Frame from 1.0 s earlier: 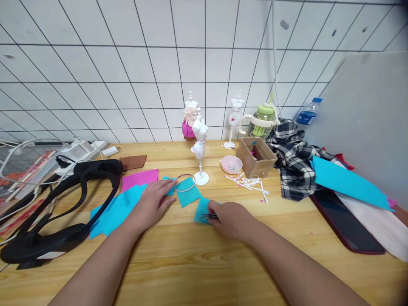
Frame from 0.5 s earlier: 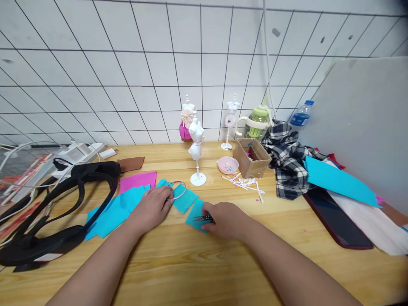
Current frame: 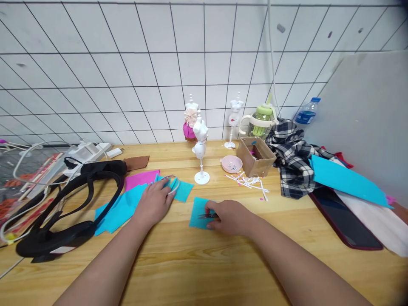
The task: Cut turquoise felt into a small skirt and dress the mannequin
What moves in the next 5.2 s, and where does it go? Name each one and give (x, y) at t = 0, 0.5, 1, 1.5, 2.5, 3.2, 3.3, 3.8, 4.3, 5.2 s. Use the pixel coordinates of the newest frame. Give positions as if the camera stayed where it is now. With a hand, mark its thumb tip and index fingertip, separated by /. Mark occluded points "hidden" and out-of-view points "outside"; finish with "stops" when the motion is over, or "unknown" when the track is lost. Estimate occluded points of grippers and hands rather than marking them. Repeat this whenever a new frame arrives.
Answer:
black thread snips: (210, 215) (223, 193) (238, 199) stops
thin roll of double-sided tape: (171, 184) (153, 174) (180, 190) (181, 191) (168, 185) (170, 180) (170, 182) (197, 200) (197, 205) (193, 197)
turquoise felt square: (201, 213) (203, 214) (203, 210) (204, 203) (204, 202) (204, 200) (203, 201) (197, 199) stops
turquoise felt offcut: (182, 191) (179, 189) (181, 186) (180, 187) (174, 184) (181, 185) stops
left hand: (176, 193)/(172, 196) (162, 182)/(167, 175) (194, 215)/(191, 180) (195, 217)/(193, 183) (182, 199)/(178, 177) (182, 195)/(178, 172) (184, 196)/(179, 173) (202, 216)/(208, 195) (198, 218)/(206, 199) (194, 212)/(204, 200)
right hand: (210, 226)/(208, 215) (225, 194)/(228, 194) (212, 213)/(211, 206) (213, 212)/(208, 213) outside (205, 213)/(205, 210) (203, 214)/(204, 211) (201, 205)/(203, 191) (198, 207)/(204, 192) (201, 205)/(204, 195)

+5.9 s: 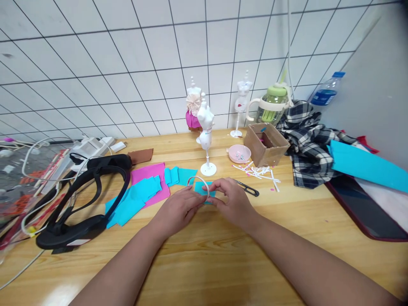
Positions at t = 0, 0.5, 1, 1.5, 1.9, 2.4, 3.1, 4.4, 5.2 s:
thin roll of double-sided tape: (198, 189) (197, 191) (203, 197) (200, 191) stops
left hand: (200, 205)/(211, 205) (200, 207)/(206, 202) (192, 194)/(196, 196) (203, 210)/(202, 200) (202, 203)/(209, 197) (199, 202)/(207, 198) (200, 203)/(206, 198) (202, 205)/(205, 204) (201, 205)/(207, 201)
right hand: (209, 199)/(210, 191) (208, 198)/(207, 195) (209, 197)/(211, 198) (206, 199)/(206, 203) (208, 195)/(213, 185) (207, 199)/(214, 194) (211, 193)/(211, 189) (207, 201)/(212, 195) (216, 189)/(216, 192)

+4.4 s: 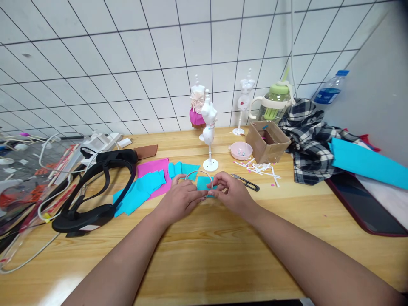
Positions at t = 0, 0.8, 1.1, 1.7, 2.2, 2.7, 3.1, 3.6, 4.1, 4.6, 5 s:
thin roll of double-sided tape: (199, 183) (200, 182) (196, 178) (164, 168) (168, 172) (170, 176) stops
white tape strip: hidden (214, 181) (211, 183) (202, 188) (206, 193) (210, 187) (204, 180) (213, 187) (207, 189) (209, 183) (207, 182)
left hand: (204, 197)/(207, 197) (203, 196)/(208, 193) (197, 188)/(198, 195) (175, 172)/(176, 174) (182, 173)/(185, 168) (205, 193)/(208, 195) (200, 182)/(210, 184) (204, 189)/(223, 188) (208, 191)/(211, 195) (200, 193)/(207, 197) (205, 194)/(212, 190)
right hand: (209, 193)/(213, 187) (217, 182)/(217, 184) (220, 180)/(221, 184) (214, 192)/(215, 197) (214, 189)/(215, 194) (221, 182)/(220, 184) (221, 179)/(217, 174) (214, 186)/(212, 188) (209, 190)/(204, 192) (209, 194)/(198, 189) (210, 192)/(201, 186)

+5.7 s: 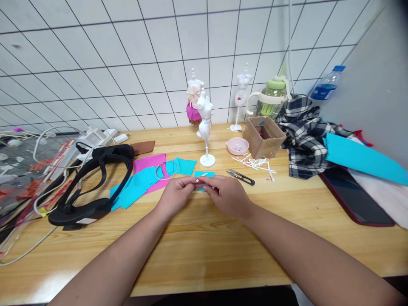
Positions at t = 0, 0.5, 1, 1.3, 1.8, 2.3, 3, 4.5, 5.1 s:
white tape strip: (201, 178) (205, 176) (207, 177) (205, 185) (204, 185) (206, 177) (205, 184) (220, 166) hidden
left hand: (196, 186)/(206, 182) (207, 188)/(212, 181) (208, 187)/(214, 184) (206, 189)/(212, 192) (204, 189)/(211, 190) (205, 187)/(212, 183) (204, 188)/(210, 190) (197, 185)/(200, 193) (197, 185)/(200, 192)
right hand: (205, 186)/(197, 179) (207, 184)/(205, 183) (208, 186)/(206, 186) (208, 189)/(207, 189) (207, 190)/(206, 190) (207, 185)/(204, 185) (210, 186)/(209, 187) (231, 169)/(231, 170) (223, 171)/(217, 166)

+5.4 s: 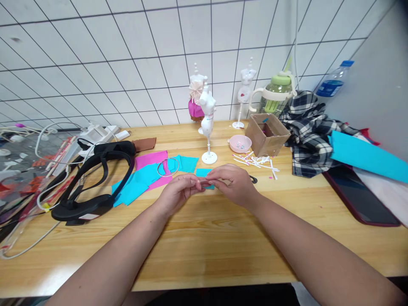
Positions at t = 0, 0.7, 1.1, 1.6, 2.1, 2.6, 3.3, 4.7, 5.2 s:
black thread snips: (253, 179) (235, 171) (236, 171) (241, 166) (244, 168) (251, 172) stops
turquoise felt square: (205, 178) (208, 180) (206, 177) (207, 175) (206, 176) (205, 175) (171, 187) (237, 194) (237, 194)
left hand: (198, 183)/(200, 189) (208, 191)/(211, 180) (227, 207)/(223, 193) (229, 205)/(225, 193) (229, 203)/(228, 178) (201, 195)/(206, 186) (181, 179)/(185, 181) (202, 199)/(204, 176) (199, 199)/(214, 186)
right hand: (210, 181)/(206, 181) (237, 177)/(237, 180) (239, 177)/(238, 179) (241, 174)/(241, 177) (245, 166)/(248, 169) (258, 187)/(253, 182) (276, 247)/(265, 215) (276, 244)/(265, 216) (262, 227)/(260, 216)

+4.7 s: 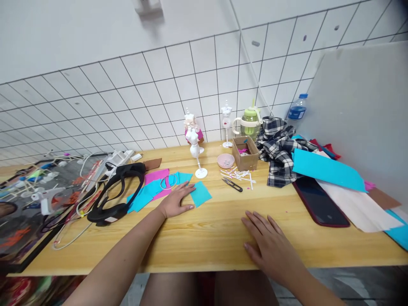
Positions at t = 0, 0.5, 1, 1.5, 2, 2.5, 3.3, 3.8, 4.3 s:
turquoise felt square: (200, 194) (200, 194) (186, 186) (195, 183) (191, 185) stops
left hand: (193, 208)/(196, 189) (191, 208)/(203, 198) (196, 205)/(198, 193) (196, 194)/(199, 188) (197, 196)/(199, 181) (197, 195)/(200, 183) (198, 196)/(200, 198) (198, 196)/(201, 190) (198, 191)/(203, 183)
right hand: (248, 244)/(241, 221) (235, 229)/(237, 222) (202, 196)/(203, 198) (203, 196)/(204, 195) (206, 195)/(205, 196) (205, 192)/(206, 194) (209, 191)/(207, 189) (207, 194)/(204, 194) (206, 192)/(204, 187)

